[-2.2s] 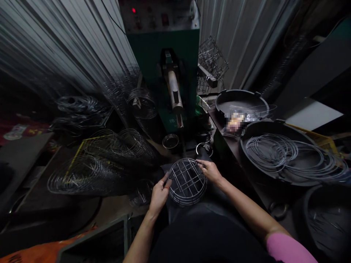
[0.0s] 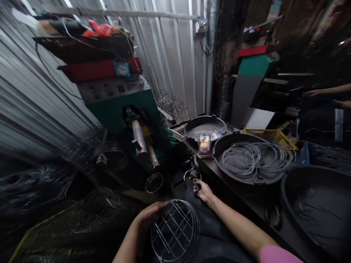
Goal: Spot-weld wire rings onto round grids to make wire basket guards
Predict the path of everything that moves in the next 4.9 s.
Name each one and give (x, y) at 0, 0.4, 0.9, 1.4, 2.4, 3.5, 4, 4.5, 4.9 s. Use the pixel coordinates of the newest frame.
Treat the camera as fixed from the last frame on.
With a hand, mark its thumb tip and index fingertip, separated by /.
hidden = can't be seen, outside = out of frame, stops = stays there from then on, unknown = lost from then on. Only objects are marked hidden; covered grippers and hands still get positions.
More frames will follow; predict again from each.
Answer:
round wire basket guard: hidden (171, 242) (156, 199) (164, 187) (163, 186) (156, 181) (155, 179) (156, 175) (153, 172)
small metal hand tool: (196, 186) (200, 188) (204, 188) (175, 179) (169, 186) (159, 179) (158, 176) (162, 168) (161, 163)
right hand: (196, 182)/(194, 179) (196, 181)/(195, 179) (202, 188)/(199, 188) (175, 189)/(172, 182) (166, 190)/(162, 190) (157, 182)/(155, 183) (156, 177)/(154, 178) (160, 170)/(157, 169) (159, 165)/(158, 163)

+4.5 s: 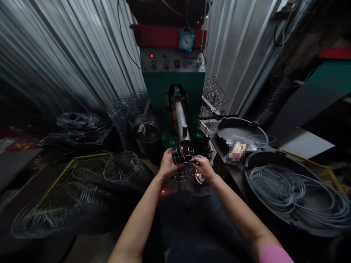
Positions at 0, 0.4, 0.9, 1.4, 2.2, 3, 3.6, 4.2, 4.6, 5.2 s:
round wire basket guard: (184, 165) (181, 161) (179, 161) (181, 176) (188, 184) (187, 182) (182, 172) (182, 168) (183, 165) (180, 160)
small metal hand tool: (192, 162) (192, 156) (209, 185) (217, 185) (198, 176) (196, 182) (190, 173) (190, 165) (201, 173) (211, 193)
left hand: (181, 164)/(177, 152) (183, 158)/(176, 148) (177, 171)/(162, 157) (174, 183)/(164, 167) (187, 192)/(184, 172) (185, 190)/(181, 174) (180, 178)/(177, 164) (180, 173)/(176, 159) (180, 169)/(174, 156) (177, 164)/(172, 153)
right hand: (190, 163)/(187, 160) (190, 157)/(189, 155) (208, 179)/(209, 179) (217, 180)/(215, 179) (197, 183)/(194, 179) (193, 186)/(188, 185) (187, 175)/(183, 174) (186, 168)/(184, 166) (196, 168)/(197, 165) (209, 187)/(210, 187)

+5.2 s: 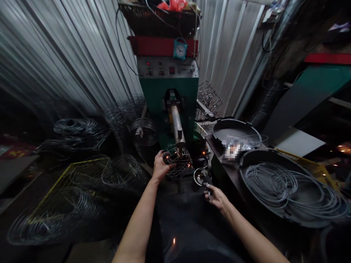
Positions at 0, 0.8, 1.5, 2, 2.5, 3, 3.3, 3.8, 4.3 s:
round wire basket guard: (177, 161) (174, 162) (182, 183) (183, 183) (183, 175) (181, 170) (178, 166) (181, 162) (178, 162)
small metal hand tool: (208, 192) (213, 206) (200, 187) (190, 184) (188, 178) (185, 168) (185, 162) (202, 176) (211, 183)
left hand: (174, 164)/(169, 154) (171, 172)/(156, 158) (178, 190)/(170, 169) (180, 187)/(177, 172) (179, 180)/(178, 166) (179, 170)/(176, 158) (179, 165)/(175, 154) (178, 159)/(175, 151) (173, 168)/(159, 153)
right hand: (206, 186)/(206, 186) (211, 204)/(206, 203) (198, 194)/(194, 188) (188, 186)/(182, 183) (186, 180)/(181, 178) (185, 169)/(180, 168) (185, 165)/(180, 163) (199, 171)/(200, 169) (210, 178)/(210, 179)

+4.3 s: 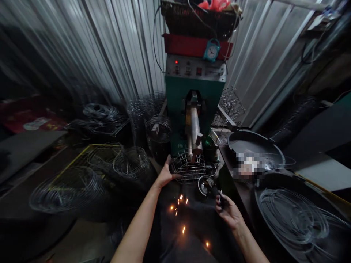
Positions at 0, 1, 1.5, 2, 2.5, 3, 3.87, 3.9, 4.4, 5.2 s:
round wire basket guard: (188, 167) (191, 190) (192, 191) (193, 187) (189, 177) (189, 171) (189, 166) (190, 167) (182, 166) (187, 187)
small metal hand tool: (220, 199) (200, 188) (198, 197) (197, 193) (195, 177) (195, 169) (221, 200) (220, 200) (216, 205) (209, 196)
left hand: (182, 173)/(170, 153) (188, 201)/(190, 183) (188, 199)/(191, 182) (186, 193)/(191, 177) (185, 178)/(188, 165) (187, 172)/(188, 160) (188, 164)/(188, 154) (188, 164)/(188, 154) (182, 175)/(174, 157) (184, 193)/(177, 170)
right hand: (220, 193)/(220, 194) (196, 191)/(196, 189) (196, 202)/(190, 193) (194, 193)/(191, 190) (192, 178)/(189, 177) (192, 171)/(190, 170) (218, 197)/(217, 195) (219, 196)/(218, 194) (218, 198)/(218, 198) (206, 202)/(203, 193)

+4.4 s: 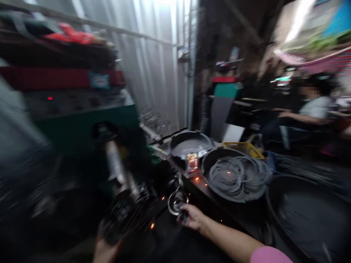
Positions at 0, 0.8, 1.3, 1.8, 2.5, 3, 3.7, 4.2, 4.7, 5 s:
round wire basket guard: (127, 212) (141, 232) (148, 235) (146, 233) (143, 231) (140, 222) (136, 211) (136, 205) (138, 207) (142, 214)
small metal hand tool: (183, 216) (168, 218) (154, 222) (155, 221) (150, 226) (149, 218) (144, 200) (180, 219) (180, 219) (185, 215)
left hand: (132, 223)/(109, 212) (141, 243)/(118, 225) (150, 244)/(132, 220) (148, 242)/(130, 218) (143, 240)/(125, 217) (140, 229)/(124, 209) (138, 213)/(121, 198) (134, 206)/(114, 197) (136, 210)/(117, 197) (139, 220)/(121, 204)
right hand: (182, 208)/(181, 208) (167, 228)/(162, 221) (151, 231)/(147, 232) (153, 226)/(145, 230) (149, 232)/(142, 235) (144, 224)/(140, 225) (141, 206)/(139, 201) (173, 213)/(174, 211) (176, 212)/(177, 211) (181, 213)/(180, 211)

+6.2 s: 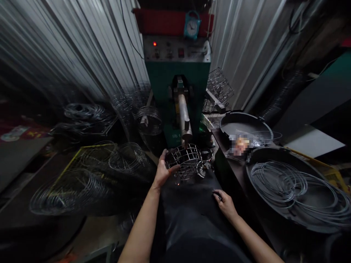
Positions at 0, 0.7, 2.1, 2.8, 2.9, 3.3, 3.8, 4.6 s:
round wire basket guard: (184, 164) (188, 175) (185, 190) (183, 192) (183, 192) (185, 192) (186, 190) (186, 187)
small metal hand tool: (218, 196) (211, 183) (190, 191) (188, 191) (188, 191) (189, 194) (189, 190) (190, 187)
left hand: (179, 165)/(166, 150) (183, 182)/(173, 162) (182, 196)/(181, 177) (177, 188)/(180, 186) (177, 188)/(180, 186) (179, 192)/(181, 190) (183, 200)/(177, 174) (182, 190)/(182, 176)
right hand: (215, 194)/(213, 192) (205, 187)/(203, 182) (192, 197)/(184, 192) (191, 196)/(182, 192) (191, 196)/(182, 192) (190, 197)/(183, 193) (192, 197)/(183, 191) (191, 190)/(186, 189)

